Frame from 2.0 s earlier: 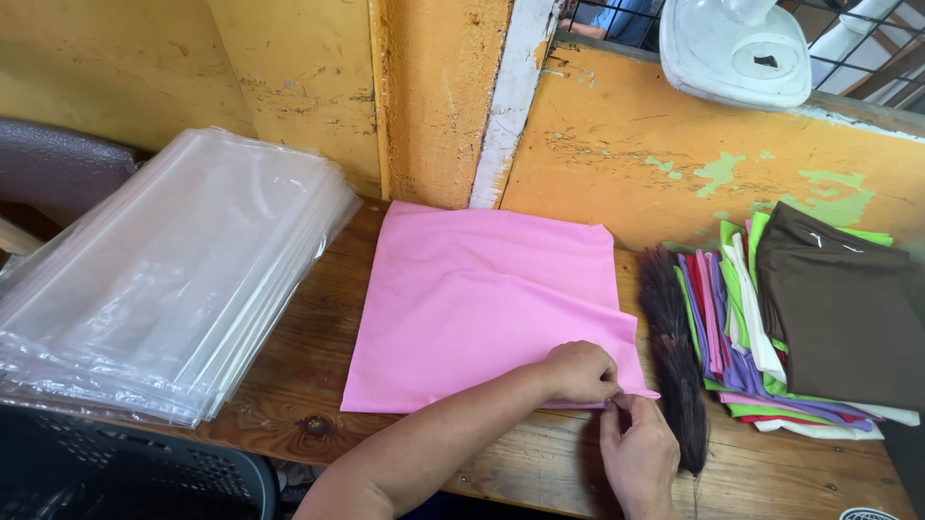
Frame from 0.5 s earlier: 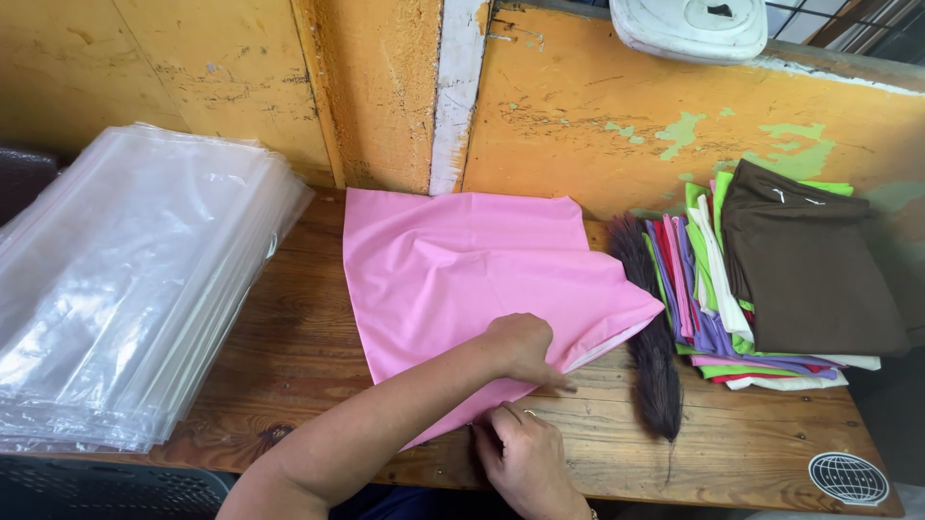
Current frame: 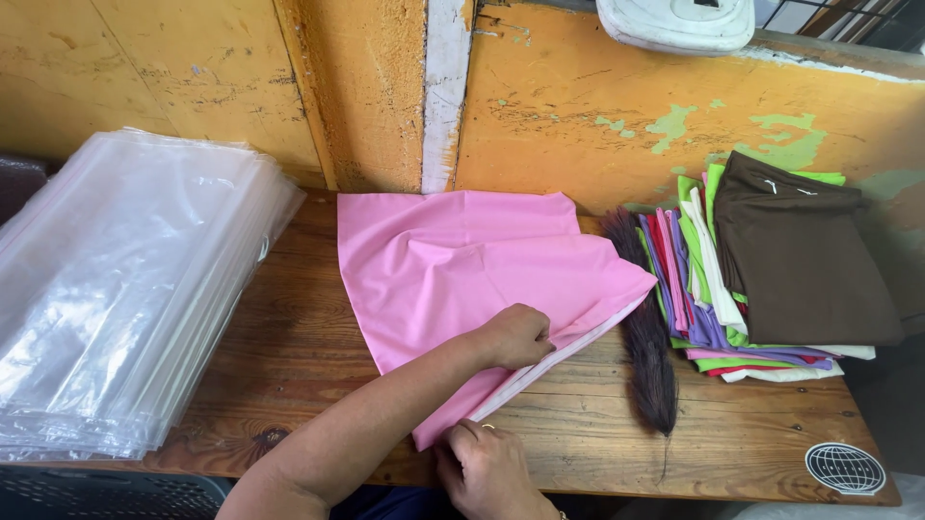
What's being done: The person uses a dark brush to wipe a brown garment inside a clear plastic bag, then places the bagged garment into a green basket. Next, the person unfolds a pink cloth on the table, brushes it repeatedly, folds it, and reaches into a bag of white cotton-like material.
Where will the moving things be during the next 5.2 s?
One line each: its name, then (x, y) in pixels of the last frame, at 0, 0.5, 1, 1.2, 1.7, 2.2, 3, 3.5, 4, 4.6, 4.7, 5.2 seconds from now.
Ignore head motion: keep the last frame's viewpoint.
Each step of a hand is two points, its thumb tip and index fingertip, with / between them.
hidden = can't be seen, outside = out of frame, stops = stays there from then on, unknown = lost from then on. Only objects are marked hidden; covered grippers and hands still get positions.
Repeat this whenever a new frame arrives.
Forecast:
pink fabric cover: (470, 293) (469, 296) (473, 303) (472, 312) (513, 326) (516, 319) (504, 323) (507, 318) (517, 309) (496, 324) (493, 314) (488, 290)
left hand: (549, 349)/(531, 350) (534, 337)/(530, 342) (507, 310)/(508, 319) (536, 355)/(530, 348) (463, 351)/(466, 335) (461, 296)/(462, 306) (461, 293)/(446, 303) (464, 319)/(467, 301) (462, 288)/(458, 314) (436, 266)/(452, 275) (430, 258)/(444, 263) (435, 272)/(449, 290)
right hand: (441, 447)/(451, 448) (475, 416)/(473, 413) (559, 360)/(572, 330) (583, 341)/(575, 304) (641, 302)/(635, 295) (444, 400)/(469, 374) (580, 331)/(577, 316) (585, 280)/(579, 285) (467, 354)/(482, 344) (572, 337)/(598, 313) (580, 325)/(587, 311) (564, 317)/(582, 309)

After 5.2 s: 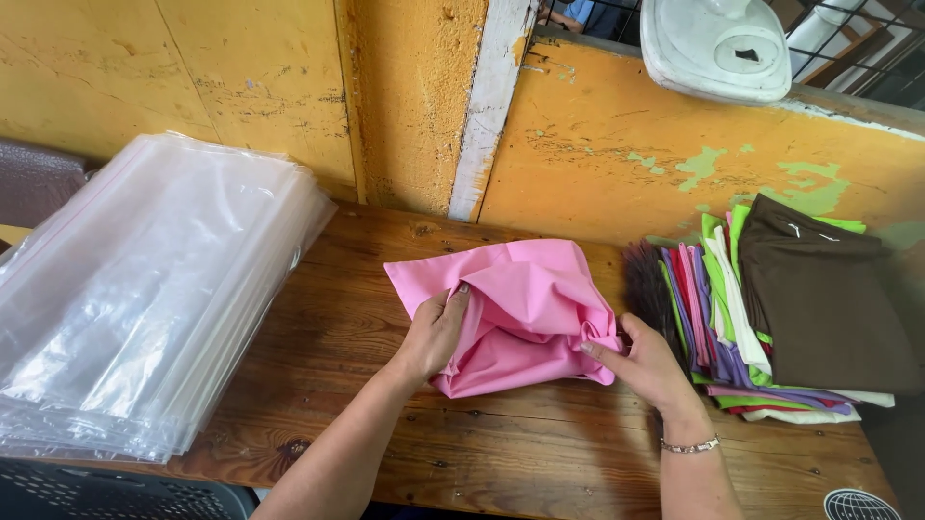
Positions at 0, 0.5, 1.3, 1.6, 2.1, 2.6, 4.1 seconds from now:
pink fabric cover: (513, 315) (527, 325) (523, 332) (515, 330) (526, 328) (530, 322) (537, 335)
left hand: (464, 294)/(474, 312) (476, 322)/(477, 335) (445, 294)/(441, 290) (543, 378)/(530, 366) (546, 403)/(529, 394) (478, 322)/(479, 319) outside
right hand: (587, 347)/(603, 339) (644, 323)/(644, 307) (581, 360)/(598, 328) (567, 368)/(582, 322) (639, 314)/(653, 297) (550, 382)/(557, 364) outside

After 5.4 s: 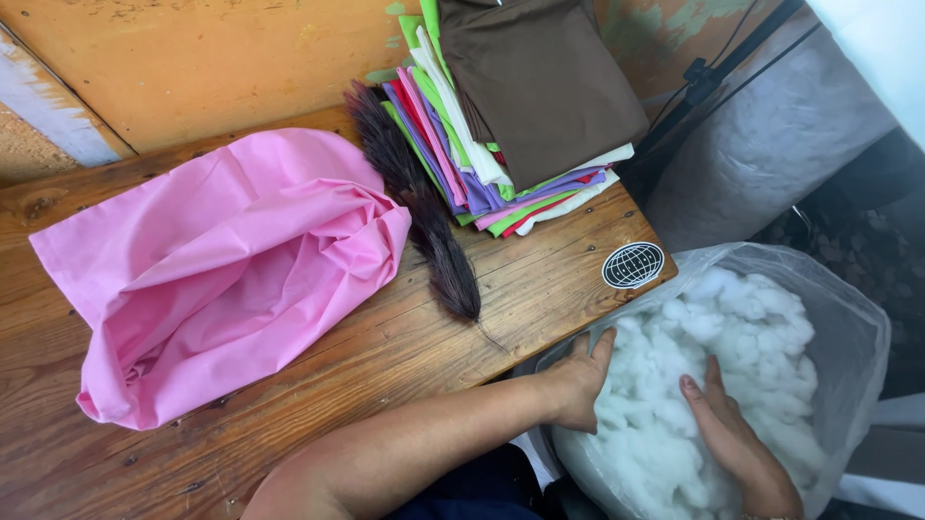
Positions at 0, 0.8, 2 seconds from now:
clump of white cotton stuffing: (647, 393) (623, 398) (654, 383)
left hand: (594, 438)/(611, 327) (605, 447)/(610, 353) (633, 417)/(600, 341)
right hand: (688, 372)/(716, 358) (600, 458)/(610, 423) (665, 417)/(673, 390)

